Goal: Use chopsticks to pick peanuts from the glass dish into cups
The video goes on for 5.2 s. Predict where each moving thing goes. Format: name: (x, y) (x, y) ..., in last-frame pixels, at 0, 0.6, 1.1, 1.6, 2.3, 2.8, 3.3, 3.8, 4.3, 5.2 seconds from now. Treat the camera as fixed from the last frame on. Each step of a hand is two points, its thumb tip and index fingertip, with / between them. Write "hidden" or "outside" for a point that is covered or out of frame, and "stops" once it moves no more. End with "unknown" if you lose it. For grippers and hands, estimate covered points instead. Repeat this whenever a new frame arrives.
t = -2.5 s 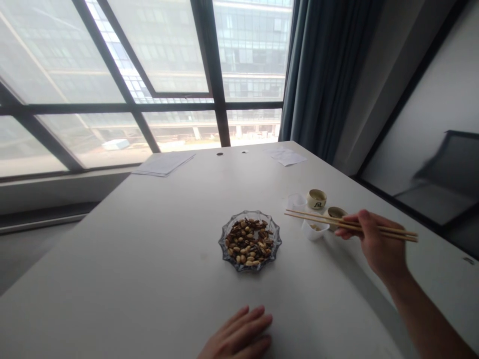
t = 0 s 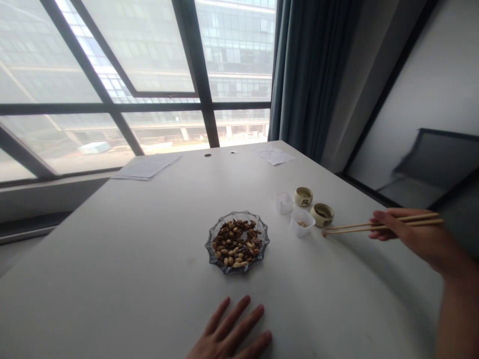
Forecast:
pair of wooden chopsticks: (383, 225) (378, 226) (380, 225) (383, 224) (358, 225) (398, 227) (353, 204) (301, 234) (288, 243) (279, 250)
peanut: (324, 232) (324, 233) (319, 231) (314, 228) (313, 229) (325, 223) hidden hidden hidden hidden
left hand: outside/(270, 336) (254, 358)/(269, 336) (253, 355)/(269, 336) (254, 357)/(270, 336) (253, 354)/(269, 335) (254, 357)/(268, 335) (253, 358)/(271, 337) (250, 351)/(271, 337) stops

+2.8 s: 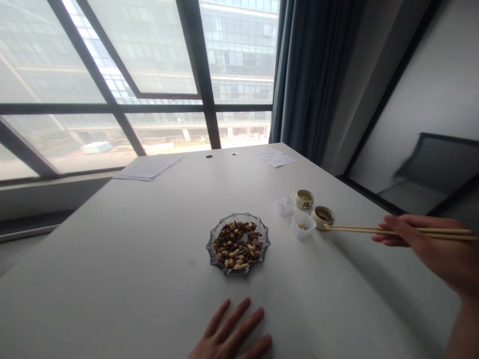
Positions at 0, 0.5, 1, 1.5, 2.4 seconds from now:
pair of wooden chopsticks: (400, 231) (354, 208) (303, 237) (290, 246) (280, 253)
right hand: (378, 217)/(382, 222) (350, 195)/(347, 204) (302, 227)/(294, 236) (287, 235)/(281, 244) (279, 242)/(273, 251)

